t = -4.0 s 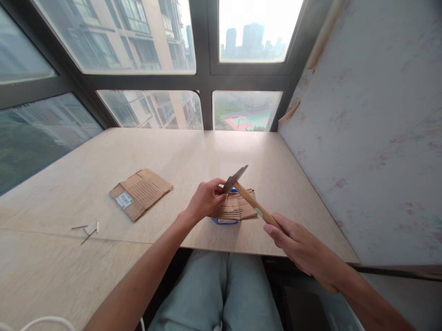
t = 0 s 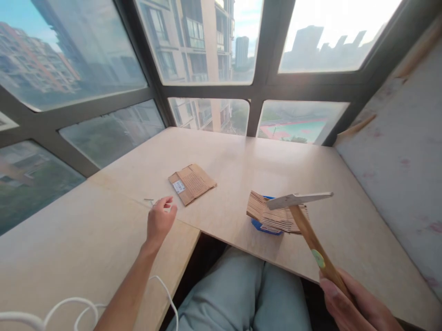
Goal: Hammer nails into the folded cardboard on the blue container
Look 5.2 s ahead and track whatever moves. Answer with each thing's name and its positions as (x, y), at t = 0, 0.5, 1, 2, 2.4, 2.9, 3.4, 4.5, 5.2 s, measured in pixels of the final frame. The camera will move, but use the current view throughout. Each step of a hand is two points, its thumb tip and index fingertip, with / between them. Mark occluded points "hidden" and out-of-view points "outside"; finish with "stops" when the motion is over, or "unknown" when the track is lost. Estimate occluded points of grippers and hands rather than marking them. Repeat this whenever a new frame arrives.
wooden-handled hammer: hidden hidden (360, 265) (338, 230) (323, 214) (328, 209) (318, 206) (330, 215) (333, 219)
metal nail: hidden (147, 210) (153, 211) (312, 211) (318, 217) (325, 212) (311, 205) (298, 200) (295, 202)
left hand: (174, 204)/(173, 199) (150, 210)/(152, 213) (145, 215)/(148, 214) (299, 201)/(296, 203) (303, 212)/(295, 209) (302, 211)/(299, 205) (286, 199)/(301, 195) (287, 199)/(291, 200) (284, 200)/(287, 204)

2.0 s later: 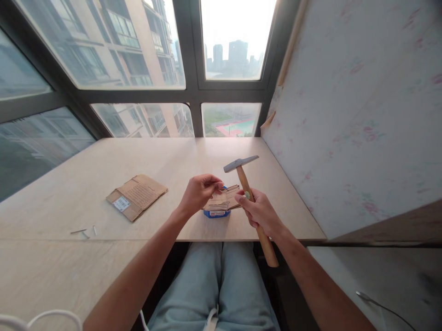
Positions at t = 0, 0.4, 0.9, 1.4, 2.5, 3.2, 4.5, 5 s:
wooden-handled hammer: (249, 197) (239, 189) (238, 184) (235, 184) (248, 188) (251, 190) (240, 190) (238, 191)
right hand: (235, 193)/(239, 197) (227, 185)/(230, 191) (223, 184)/(230, 189) (221, 186)/(228, 190) (236, 187)/(241, 193) (239, 188)/(244, 194) (240, 192)/(243, 203) (238, 194)/(244, 205)

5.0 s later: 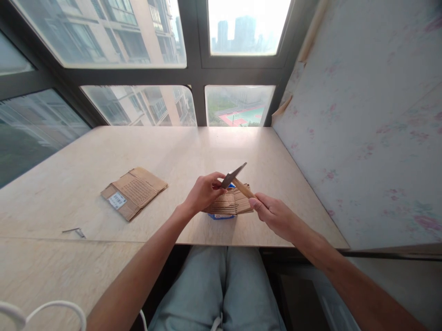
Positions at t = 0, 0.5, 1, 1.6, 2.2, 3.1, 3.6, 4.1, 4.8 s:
wooden-handled hammer: (249, 194) (249, 193) (245, 195) (253, 189) (258, 193) hidden hidden (273, 212) (260, 196)
metal nail: (82, 233) (82, 233) (82, 233) (82, 233) (82, 233) (65, 243) (56, 249) (63, 213) (238, 181)
left hand: (226, 191)/(229, 180) (226, 191)/(228, 182) (225, 192)/(225, 187) (225, 191)/(227, 183) (224, 194)/(228, 181) (68, 245)/(85, 230) (55, 243)/(67, 239) (77, 211)/(83, 208) (237, 183)/(232, 175)

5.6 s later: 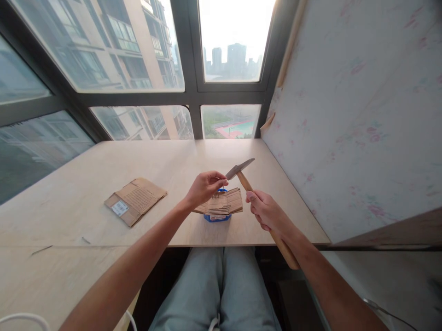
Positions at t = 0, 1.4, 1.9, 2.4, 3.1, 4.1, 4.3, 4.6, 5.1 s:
wooden-handled hammer: (253, 196) (254, 198) (252, 198) (252, 198) (242, 199) (241, 197) (240, 197) (242, 197) (244, 197)
metal nail: (223, 181) (224, 190) (223, 190) (222, 190) (218, 192) stops
left hand: (229, 181)/(226, 181) (223, 190)/(225, 192) (222, 191)/(224, 192) (221, 191)/(223, 192) (221, 194)/(224, 190) stops
right hand: (245, 192)/(247, 201) (248, 196)/(250, 204) (247, 196)/(249, 205) (246, 196)/(248, 205) (241, 202)/(246, 213) (240, 201)/(246, 212) (239, 202)/(246, 213) (240, 201)/(247, 212) (243, 200)/(248, 212)

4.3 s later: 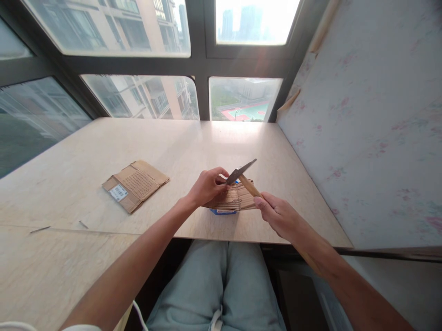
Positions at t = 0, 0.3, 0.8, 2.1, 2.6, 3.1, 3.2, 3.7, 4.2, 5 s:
wooden-handled hammer: (255, 192) (257, 193) (261, 193) hidden (278, 207) (278, 216) (278, 217) (287, 222) (290, 217) (281, 211)
metal nail: (39, 229) (39, 229) (39, 229) (23, 239) (19, 239) (22, 218) (35, 201) (157, 176) (231, 176) (236, 182)
left hand: (231, 188)/(229, 180) (231, 187)/(230, 181) (231, 188)/(233, 180) (12, 265)/(22, 246) (18, 238)/(19, 246) (20, 222)/(16, 226) (29, 206)/(30, 209) (166, 165)/(169, 171) (234, 175)/(236, 170) (234, 181)/(240, 176)

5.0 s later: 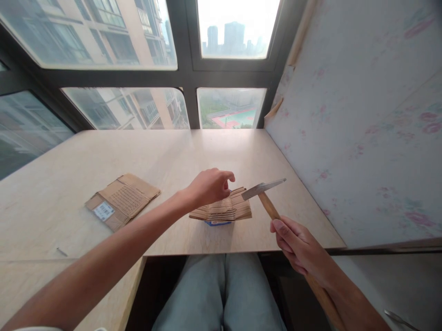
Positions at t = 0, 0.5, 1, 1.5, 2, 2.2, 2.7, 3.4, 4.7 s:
wooden-handled hammer: (276, 218) (278, 219) (277, 218) (274, 219) (262, 206) (254, 204) (251, 202) (252, 202) (256, 201)
left hand: (227, 191)/(233, 185) (226, 192)/(233, 186) (227, 192)/(233, 186) (225, 193)/(232, 185) (225, 194)/(232, 182) (226, 195)/(231, 183) (226, 195)/(231, 183) (225, 196)/(231, 183) (211, 211)/(205, 208)
right hand: (271, 219)/(272, 233) (274, 220)/(273, 234) (273, 219)/(271, 233) (272, 220)/(270, 234) (260, 211)/(265, 227) (253, 208)/(260, 223) (251, 207)/(259, 221) (251, 206)/(260, 221) (255, 206)/(264, 222)

